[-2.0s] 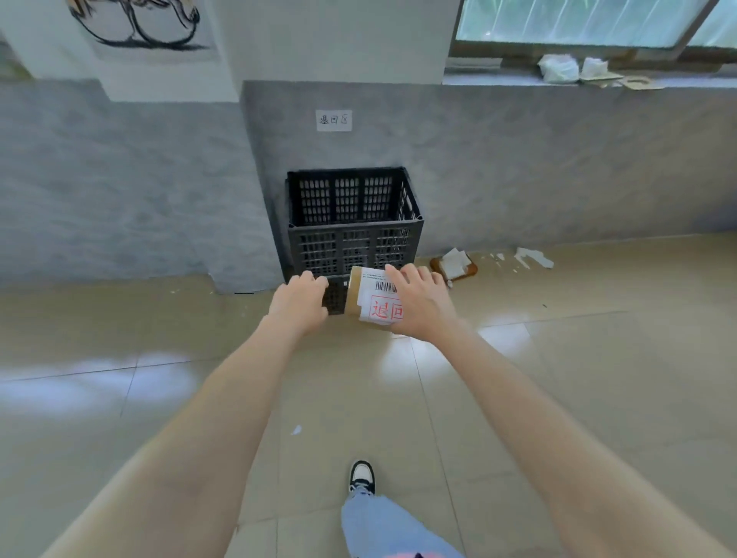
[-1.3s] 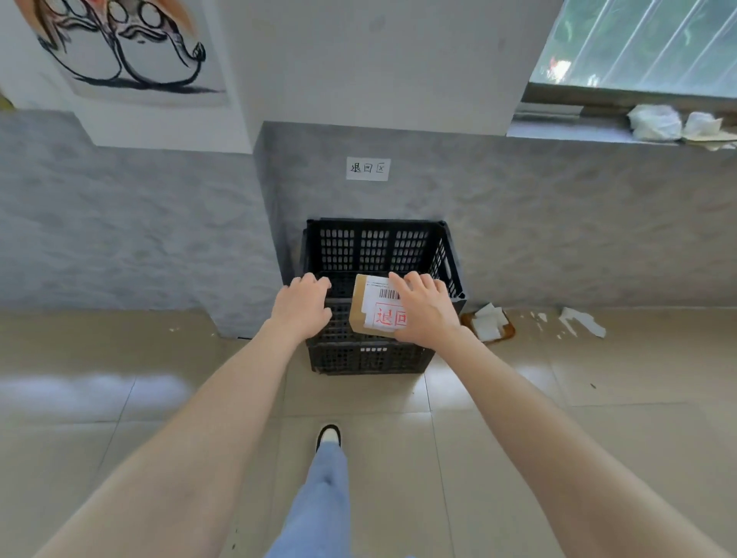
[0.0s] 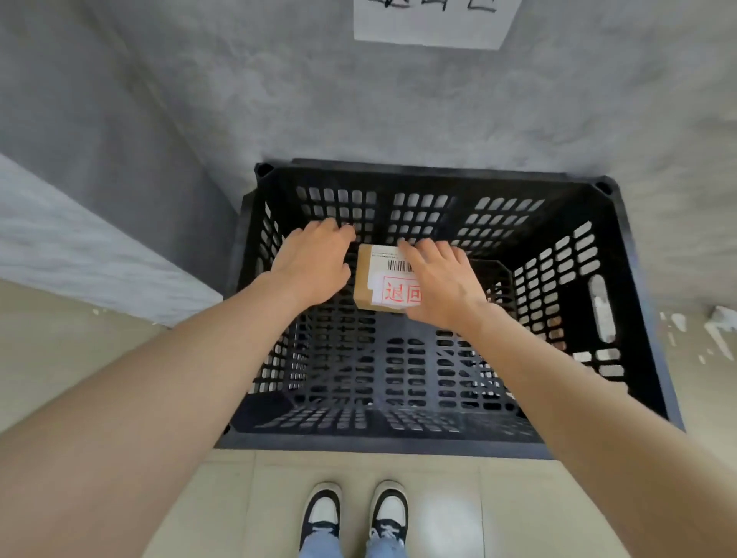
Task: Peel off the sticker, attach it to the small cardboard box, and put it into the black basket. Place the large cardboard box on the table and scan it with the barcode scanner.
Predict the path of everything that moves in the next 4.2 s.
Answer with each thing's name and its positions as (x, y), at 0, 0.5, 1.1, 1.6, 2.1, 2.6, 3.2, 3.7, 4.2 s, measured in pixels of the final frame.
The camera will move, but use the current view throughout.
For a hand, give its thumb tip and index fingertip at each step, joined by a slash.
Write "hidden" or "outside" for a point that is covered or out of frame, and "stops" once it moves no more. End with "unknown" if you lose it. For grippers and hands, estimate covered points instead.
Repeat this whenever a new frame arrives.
small cardboard box with red-stamped label: (386, 278) (359, 269) (358, 266) (393, 263) (393, 263) hidden hidden hidden hidden
left hand: (347, 256)/(353, 225) (340, 259)/(340, 238) (330, 264)/(332, 238) (350, 249)/(354, 219) (441, 216)/(446, 151) unknown
right hand: (396, 303)/(400, 235) (371, 289)/(372, 241) (372, 287)/(371, 238) (389, 273)/(393, 208) (524, 242)/(572, 63) unknown

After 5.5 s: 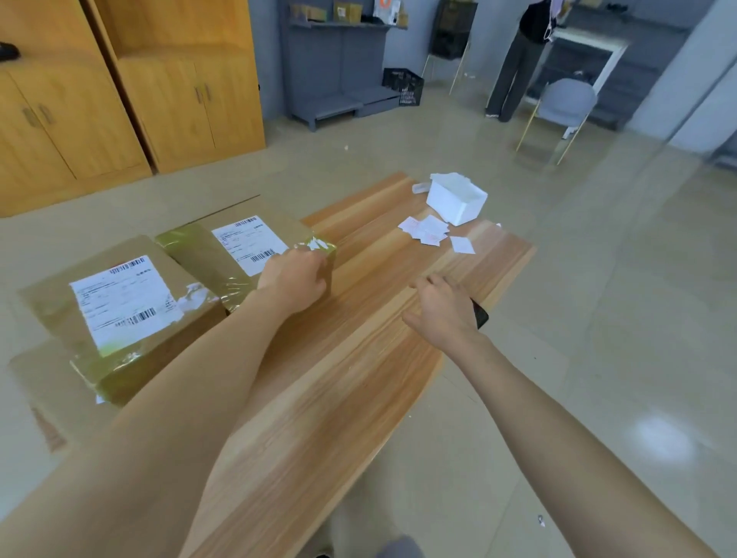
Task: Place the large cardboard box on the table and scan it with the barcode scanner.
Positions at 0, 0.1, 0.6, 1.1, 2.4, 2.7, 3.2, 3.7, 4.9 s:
large flat cardboard box with yellow tape: (244, 251) (244, 251) (244, 251) (244, 251) (287, 232) (338, 228) (403, 279) (394, 306) (381, 310)
left hand: (318, 274)/(320, 260) (315, 264)/(315, 251) (286, 256)/(271, 244) (252, 262)/(231, 248) (271, 237)/(238, 239) (325, 233)/(291, 233) (399, 285)/(365, 289) (391, 313)/(359, 321) (404, 324)/(373, 319)
right hand: (402, 305)/(412, 280) (393, 292)/(402, 270) (361, 237)/(355, 221) (315, 238)/(305, 218) (312, 225)/(309, 201) (363, 219)/(357, 194) (425, 267)/(411, 239) (416, 291)/(403, 267) (458, 305)/(448, 282)

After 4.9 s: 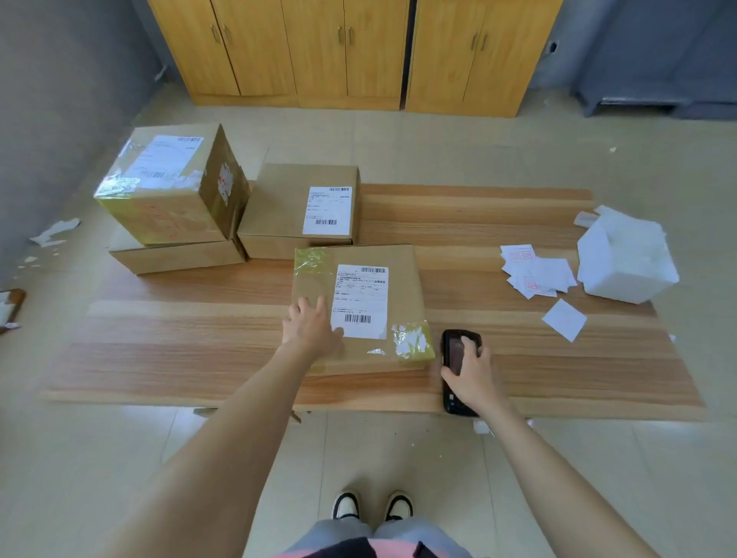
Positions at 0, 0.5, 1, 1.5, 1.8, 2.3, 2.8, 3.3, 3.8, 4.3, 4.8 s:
black handheld barcode scanner: (461, 370) (460, 367) (459, 351) (406, 302) (370, 332) (376, 354) (374, 360) (383, 352) (469, 330) (462, 364) (458, 372)
left hand: (340, 327)/(321, 300) (334, 341)/(319, 314) (331, 336)/(315, 304) (324, 332)/(312, 300) (319, 339)/(305, 308) (330, 340)/(314, 313) (325, 346)/(307, 319) stops
right hand: (444, 367)/(465, 338) (438, 389)/(478, 349) (435, 355)/(445, 358) (381, 310)/(390, 307) (349, 346)/(358, 337) (356, 369)/(361, 363) (356, 376)/(359, 372) (364, 369)/(368, 355) (445, 345)/(470, 329) (444, 382)/(472, 360) (438, 396)/(449, 386)

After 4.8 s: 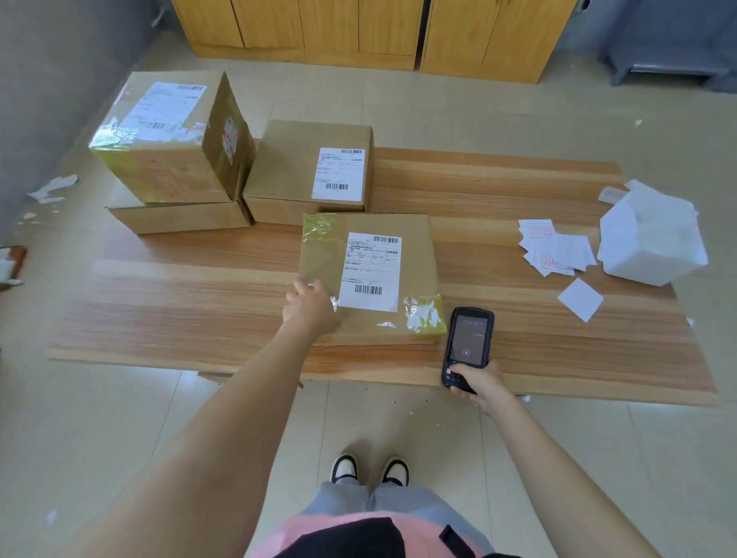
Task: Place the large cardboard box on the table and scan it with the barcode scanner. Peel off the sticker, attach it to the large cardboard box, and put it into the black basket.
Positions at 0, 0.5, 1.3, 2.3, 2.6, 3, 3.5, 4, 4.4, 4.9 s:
white square sticker with red stamp: (580, 299) (580, 299) (580, 299) (580, 299) (580, 299) (577, 297) (572, 308) (586, 272) stops
left hand: (330, 316)/(314, 291) (334, 316)/(314, 290) (383, 282)/(381, 251) (543, 277)/(534, 253) (542, 287)/(531, 265) (527, 291)/(515, 271) (529, 281)/(517, 262) (536, 266)/(525, 245) (540, 251)/(528, 229) (540, 248)/(529, 225)
right hand: (447, 371)/(459, 362) (456, 374)/(471, 368) (482, 314)/(507, 296) (599, 300)/(612, 286) (575, 308)/(598, 290) (574, 312)/(596, 294) (590, 304)/(592, 296) (599, 274)/(604, 280) (601, 258)/(603, 256) (588, 254)/(613, 265)

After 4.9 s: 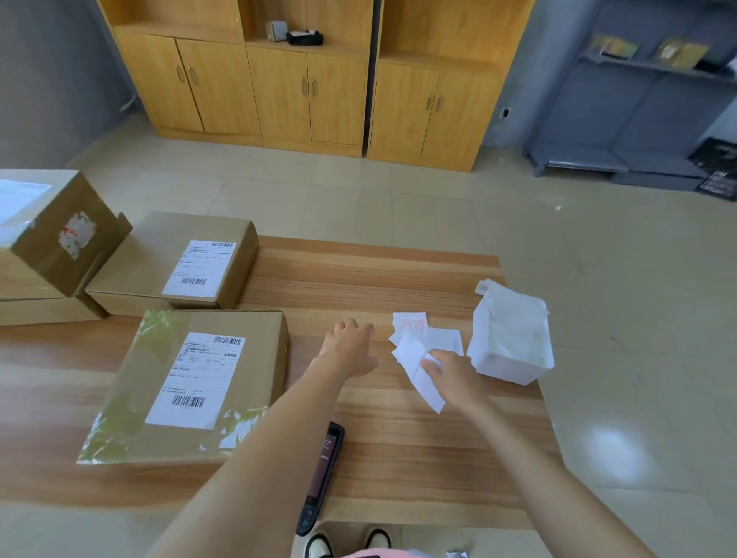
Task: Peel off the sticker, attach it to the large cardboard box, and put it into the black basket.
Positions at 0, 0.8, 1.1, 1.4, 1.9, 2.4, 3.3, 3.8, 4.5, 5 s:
white square sticker with red stamp: (424, 380) (412, 350) (412, 348) (408, 351) (409, 348) (411, 349) (404, 341) (404, 345) (399, 350) (409, 350)
left hand: (372, 355)/(370, 328) (378, 346)/(376, 319) (378, 344)/(377, 317) (387, 345)/(378, 316) (391, 347)/(377, 317) (403, 345)/(383, 318) (406, 338)/(400, 314) (403, 339)/(412, 331) (398, 330)/(400, 329) (395, 329)/(395, 325)
right hand: (426, 359)/(441, 375) (448, 369)/(428, 354) (451, 375)/(440, 365) (446, 362)/(437, 353) (434, 362)/(430, 349) (427, 346)/(424, 338) (429, 338)/(421, 343) (420, 335)/(421, 348) (413, 338)/(431, 366) (430, 338)/(438, 357)

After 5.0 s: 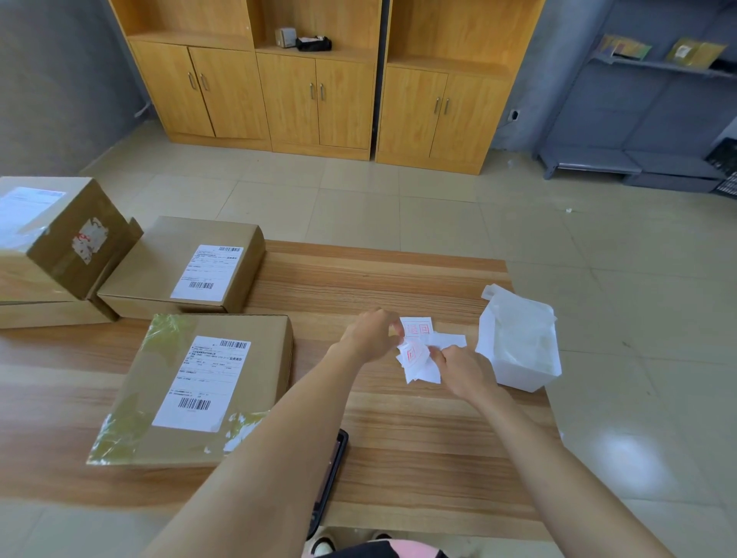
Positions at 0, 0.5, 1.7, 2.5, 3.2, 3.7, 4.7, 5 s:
white square sticker with red stamp: (413, 356) (414, 349) (403, 347) (401, 354) (401, 360) (377, 369) (248, 408) (244, 423)
white square sticker with red stamp: hidden (430, 370) (450, 378) (466, 401) (456, 411) stops
left hand: (399, 334)/(400, 331) (394, 333)/(395, 331) (383, 334)/(381, 333) (384, 338)/(381, 334) (379, 341)/(374, 338) (344, 361)/(339, 364) (213, 420)/(203, 429) (207, 436)/(205, 450)
right hand: (434, 344)/(443, 363) (447, 351)/(456, 373) (473, 361)/(477, 378) (473, 365)/(477, 383) (416, 388)/(419, 378) (399, 371)/(402, 373) (277, 397)/(277, 398) (272, 412)/(270, 411)

